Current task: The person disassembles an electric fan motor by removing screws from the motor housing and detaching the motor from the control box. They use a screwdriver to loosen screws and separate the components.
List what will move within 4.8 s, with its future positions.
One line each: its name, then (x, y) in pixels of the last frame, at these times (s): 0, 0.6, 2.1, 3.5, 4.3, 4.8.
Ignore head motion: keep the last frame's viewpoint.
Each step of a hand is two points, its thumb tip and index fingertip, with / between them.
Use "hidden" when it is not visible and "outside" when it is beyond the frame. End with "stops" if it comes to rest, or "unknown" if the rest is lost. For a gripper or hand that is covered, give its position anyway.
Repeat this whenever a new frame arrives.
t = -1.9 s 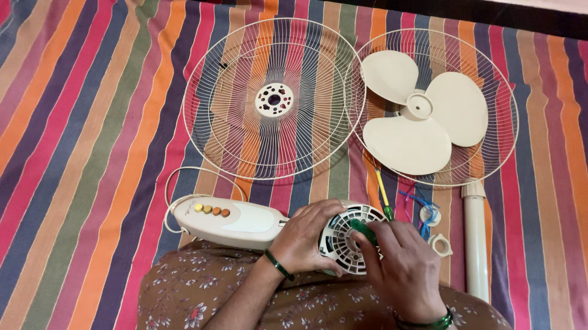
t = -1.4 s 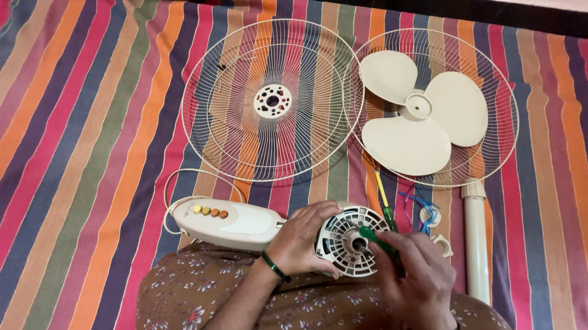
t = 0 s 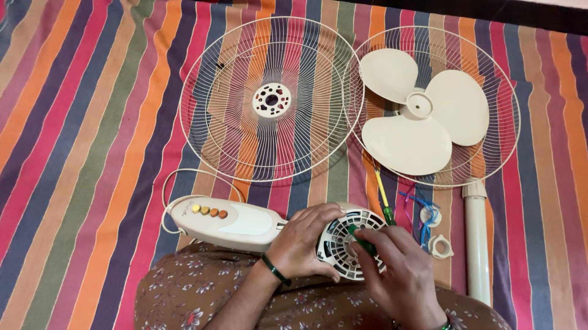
green-handled screwdriver: (362, 240) (361, 240) (430, 257) (418, 271) (396, 281) (395, 281)
left hand: (338, 287)/(342, 211) (339, 287)/(343, 213) (340, 272)/(339, 207) (340, 273)/(339, 212) stops
right hand: (355, 246)/(361, 232) (356, 246)/(360, 229) (454, 263)/(458, 251) (424, 274)/(436, 263) (402, 287)/(408, 276) (407, 288)/(417, 279)

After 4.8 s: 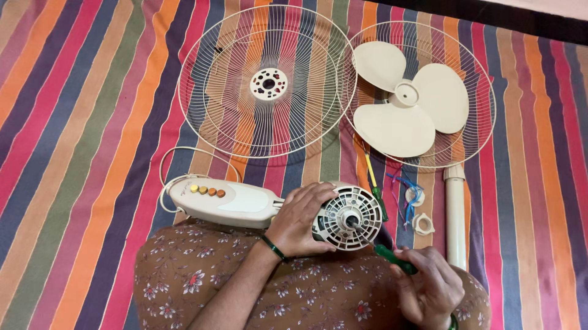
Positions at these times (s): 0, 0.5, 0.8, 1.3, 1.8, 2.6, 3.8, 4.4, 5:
right hand: (396, 260)/(406, 250) (383, 255)/(388, 245) (381, 255)/(386, 244) (388, 256)/(394, 244) (385, 256)/(388, 241) (383, 260)/(386, 244) (386, 263)/(386, 244) (383, 257)/(391, 243) (392, 254)/(407, 245)

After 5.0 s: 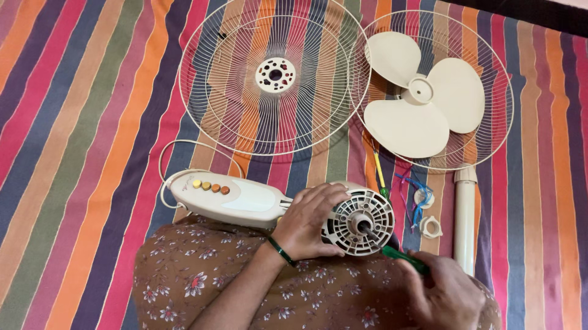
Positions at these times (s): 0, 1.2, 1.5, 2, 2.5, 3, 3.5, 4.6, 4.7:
green-handled screwdriver: (392, 253) (393, 279) (393, 277) (386, 276) (383, 280) (364, 266) (361, 258) (348, 248) (346, 248)
left hand: (342, 258)/(347, 193) (343, 256)/(345, 193) (344, 257)/(344, 194) (342, 259)/(348, 197) (343, 257)/(348, 196) (346, 257)/(347, 195) (346, 256)/(349, 195) (344, 249)/(349, 197) (346, 246)/(349, 195)
right hand: (402, 260)/(418, 252) (390, 293)/(404, 288) (389, 292)/(404, 286) (383, 289)/(396, 284) (382, 296)/(398, 290) (362, 279)/(376, 271) (360, 270)/(371, 261) (340, 261)/(347, 251) (338, 263)/(344, 254)

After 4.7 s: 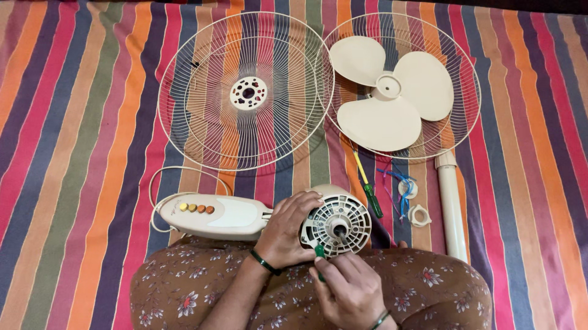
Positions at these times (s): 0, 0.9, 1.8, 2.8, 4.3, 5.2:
green-handled screwdriver: (321, 254) (386, 231) (364, 229) (393, 231) (372, 223) (370, 227)
left hand: (327, 251)/(321, 201) (327, 261)/(319, 199) (327, 261)/(323, 200) (327, 262)/(321, 201) (327, 265)/(321, 201) (327, 268)/(322, 204)
right hand: (315, 270)/(318, 260) (398, 243)/(411, 234) (359, 235)/(366, 229) (397, 233)/(413, 229) (372, 229)/(381, 219) (370, 236)/(381, 224)

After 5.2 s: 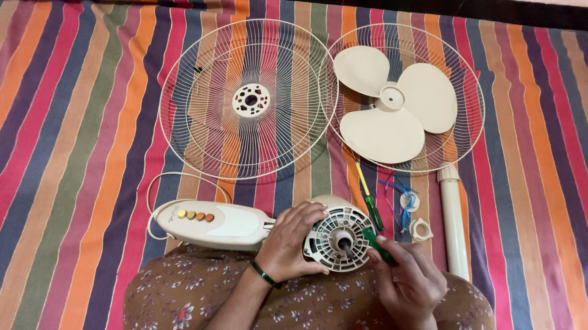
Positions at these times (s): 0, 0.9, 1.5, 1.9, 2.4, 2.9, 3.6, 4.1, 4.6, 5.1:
green-handled screwdriver: (373, 239) (383, 252) (371, 245) (367, 245) (367, 239) (367, 235) (391, 234) (382, 245) (378, 245) (363, 244)
left hand: (328, 278)/(325, 214) (329, 279)/(326, 214) (328, 279)/(327, 214) (328, 275)/(325, 212) (329, 275)/(326, 211) (331, 275)/(325, 210) (331, 270)/(319, 204) (331, 270)/(320, 202) (332, 270)/(321, 203) (333, 269)/(325, 205)
right hand: (373, 248)/(384, 237) (389, 255)/(404, 248) (373, 253)/(385, 244) (366, 255)/(377, 242) (367, 248)/(375, 232) (365, 241)/(371, 228) (403, 237)/(410, 229) (388, 247)/(397, 240) (384, 250)/(383, 237) (376, 251)/(363, 243)

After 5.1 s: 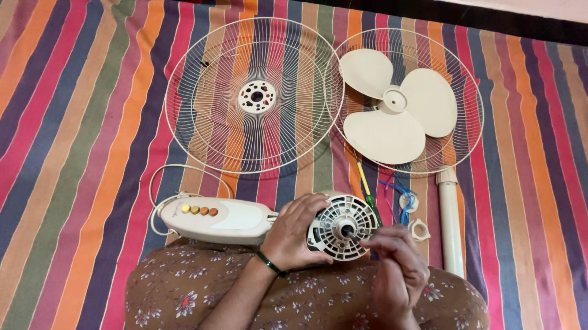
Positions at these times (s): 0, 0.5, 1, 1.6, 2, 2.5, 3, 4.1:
green-handled screwdriver: (367, 241) (376, 245) (385, 249) (382, 244) (386, 246) (384, 235) (386, 232) (370, 231)
right hand: (380, 248)/(367, 240) (401, 239)/(394, 220) (384, 245)/(402, 233) (382, 249)/(384, 235) (383, 251)/(382, 236) (386, 241)/(391, 227) (389, 239)/(397, 216) (382, 241)/(376, 233)

